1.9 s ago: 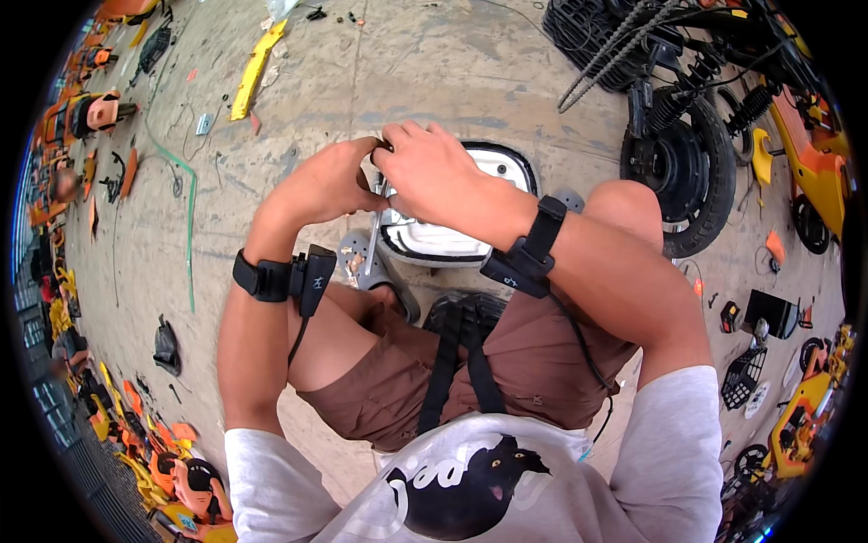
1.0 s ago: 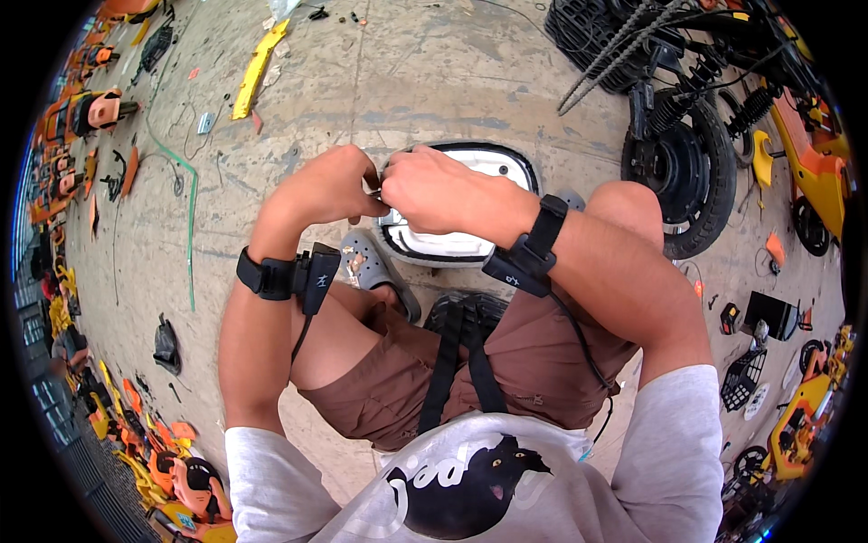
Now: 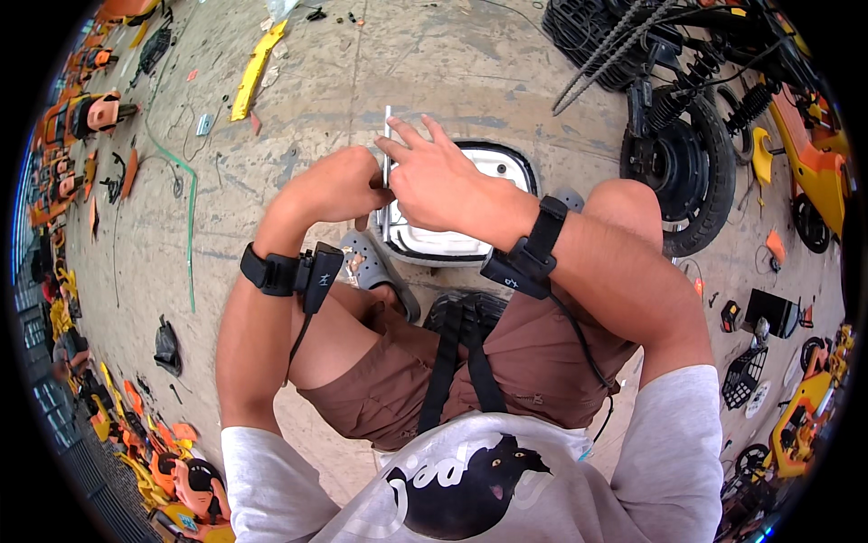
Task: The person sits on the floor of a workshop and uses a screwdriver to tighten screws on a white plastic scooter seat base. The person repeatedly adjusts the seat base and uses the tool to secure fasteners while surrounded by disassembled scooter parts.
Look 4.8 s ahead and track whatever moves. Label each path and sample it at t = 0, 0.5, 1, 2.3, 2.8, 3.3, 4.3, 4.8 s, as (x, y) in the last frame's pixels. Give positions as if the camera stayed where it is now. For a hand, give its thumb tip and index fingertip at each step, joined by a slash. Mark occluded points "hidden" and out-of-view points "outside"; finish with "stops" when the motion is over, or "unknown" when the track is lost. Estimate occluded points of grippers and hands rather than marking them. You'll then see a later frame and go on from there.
silver T-handle socket wrench: (387, 176) (383, 179) (406, 209) (393, 194) (379, 182) (382, 186) (385, 183) (393, 180)
left hand: (381, 198)/(367, 212) (377, 195)/(368, 191) (387, 200)/(370, 182) (372, 176)/(370, 165) (379, 191)/(359, 204) (374, 192)/(355, 203) (384, 192)/(373, 186) (390, 204)/(375, 198)
right hand: (407, 195)/(403, 177) (406, 194)/(407, 182) (404, 179)/(402, 174) (407, 184)/(408, 182) (414, 188)/(410, 186) (416, 192)/(418, 189) (415, 184)/(415, 184) (411, 178)/(415, 171)

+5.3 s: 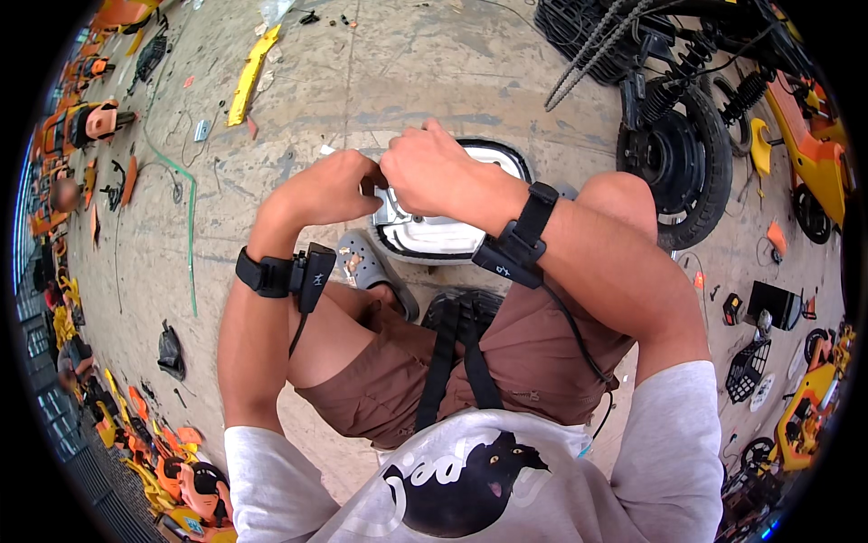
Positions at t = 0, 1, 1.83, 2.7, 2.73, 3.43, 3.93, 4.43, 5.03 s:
silver T-handle socket wrench: (377, 179) (372, 176) (366, 178) (367, 185) (368, 185) (376, 182) (379, 196) (379, 187) (372, 187)
left hand: (378, 206)/(370, 195) (354, 185)/(345, 181) (366, 192)/(350, 194) (362, 192)/(344, 189) (363, 191)/(345, 191) (367, 184)/(356, 188) (377, 201)/(358, 194) (370, 195)/(355, 192) (367, 197)/(349, 191)
right hand: (407, 183)/(407, 179) (393, 184)/(385, 176) (385, 170)/(381, 167) (394, 196)/(399, 185) (394, 194)/(399, 183) (387, 209)/(399, 171) (405, 194)/(409, 192) (396, 189)/(404, 183) (395, 189)/(402, 182)

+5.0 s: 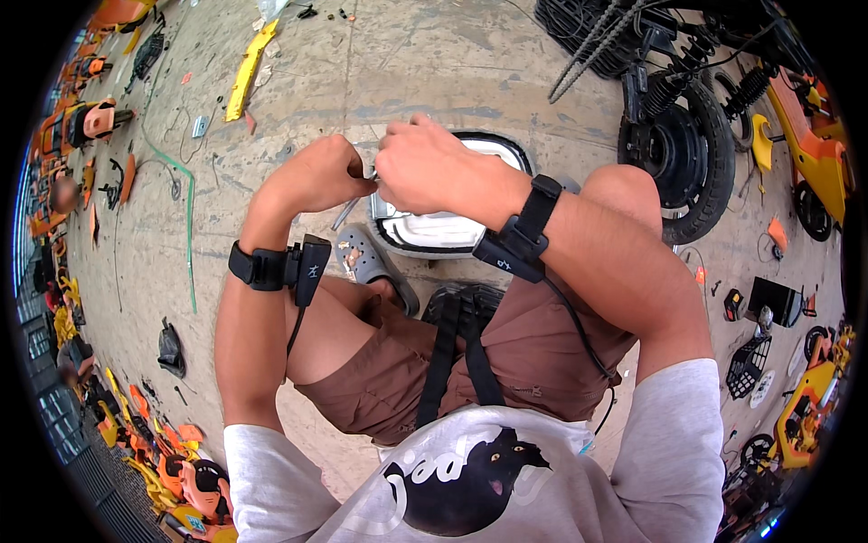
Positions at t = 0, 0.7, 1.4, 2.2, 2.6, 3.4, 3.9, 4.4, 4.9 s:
left hand: (366, 189)/(348, 184) (366, 190)/(362, 173) (370, 182)/(360, 180) (363, 168)/(343, 171) (368, 169)/(351, 173) (372, 177)/(356, 166) (356, 178)/(352, 169) (365, 182)/(356, 168) (358, 191)/(347, 179)
right hand: (395, 181)/(402, 174) (389, 176)/(391, 155) (394, 168)/(401, 167) (382, 175)/(389, 155) (374, 207)/(406, 175) (385, 178)/(385, 154) (385, 177)/(397, 173) (392, 193)/(410, 184) (403, 177)/(418, 168)

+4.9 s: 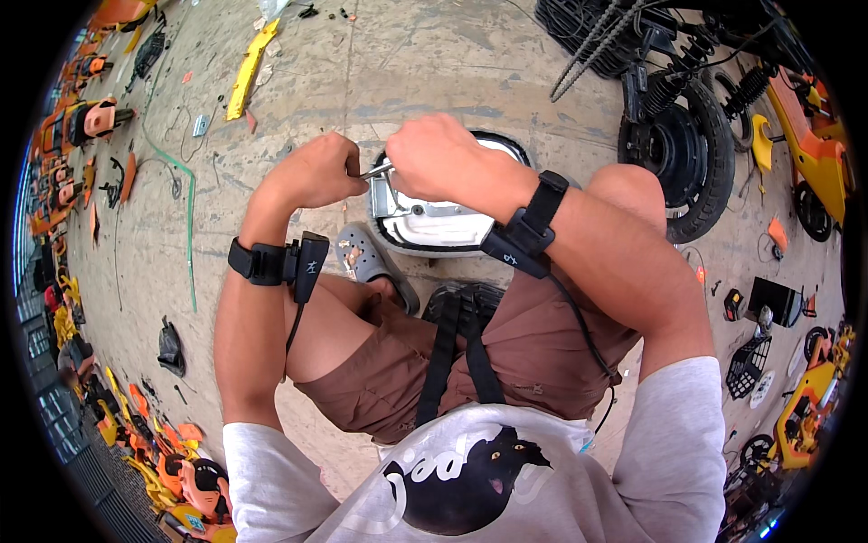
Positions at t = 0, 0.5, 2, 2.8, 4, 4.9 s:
silver T-handle socket wrench: (380, 171) (408, 156) (455, 143) (454, 147) (440, 139) (447, 134)
left hand: (358, 189)/(347, 177) (392, 175)/(379, 165) (429, 148)/(424, 137) (427, 151)/(431, 142) (426, 145)/(416, 142) (411, 133)/(412, 122)
right hand: (404, 175)/(418, 166) (439, 157)/(444, 143) (501, 143)/(484, 140) (503, 148)/(487, 147) (462, 136)/(464, 132) (455, 145)/(461, 143)

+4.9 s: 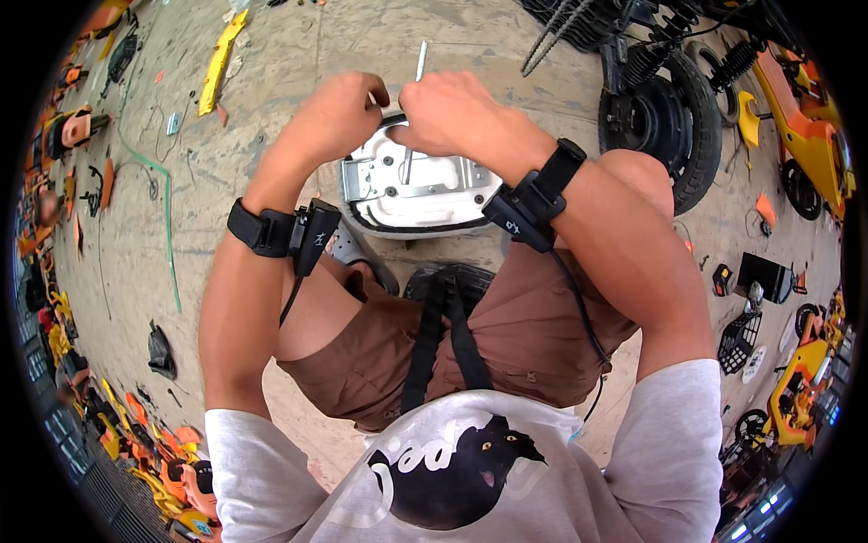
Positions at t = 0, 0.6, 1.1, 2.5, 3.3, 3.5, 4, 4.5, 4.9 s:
silver T-handle socket wrench: (412, 111) (393, 118) (401, 120) (406, 116) (409, 121) (402, 123) (382, 108) (393, 100) (382, 84)
left hand: (374, 113)/(377, 102) (372, 121)/(369, 120) (386, 122)/(377, 116) (381, 129)/(379, 122) (395, 137)/(381, 129) (401, 146)/(382, 143) (387, 131)/(385, 123) (389, 117)/(379, 110) (397, 128)/(386, 126)
right hand: (421, 122)/(428, 120) (419, 105)/(415, 103) (413, 121)/(418, 113) (410, 136)/(420, 112) (434, 103)/(428, 91) (422, 105)/(422, 92) (397, 124)/(395, 119) (397, 94)/(401, 84) (396, 111)/(396, 100)

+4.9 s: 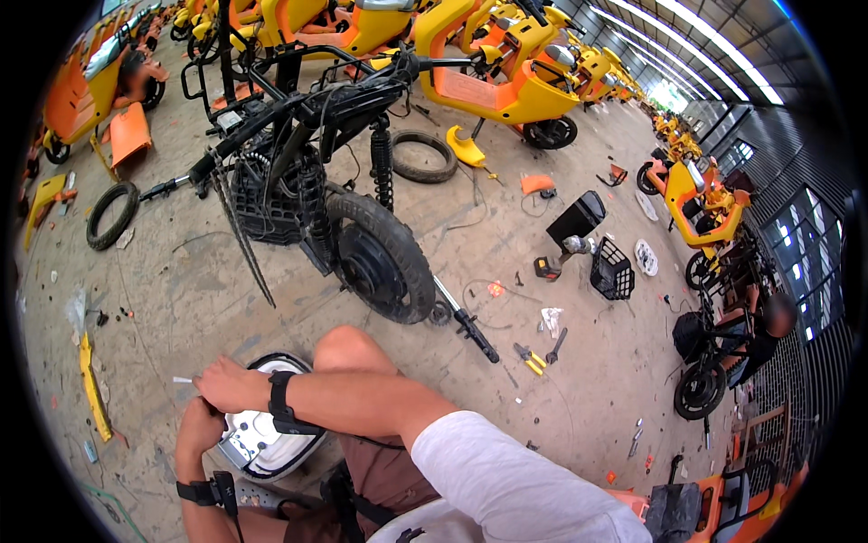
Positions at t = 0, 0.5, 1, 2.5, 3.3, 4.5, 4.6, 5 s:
silver T-handle socket wrench: (198, 383) (210, 394) (209, 395) (213, 396) (205, 394) (199, 381) (198, 383) (238, 374)
left hand: (223, 407)/(218, 409) (214, 403)/(204, 399) (216, 402)/(210, 393) (219, 406)/(209, 402) (211, 407)/(200, 396) (215, 402)/(212, 402) (217, 401)/(213, 399) (176, 383)/(169, 386)
right hand: (217, 395)/(212, 387) (219, 385)/(218, 378) (224, 394)/(209, 380) (234, 399)/(232, 395) (233, 398)/(230, 394) (219, 402)/(217, 394) (217, 399)/(215, 394) (234, 389)/(236, 389)

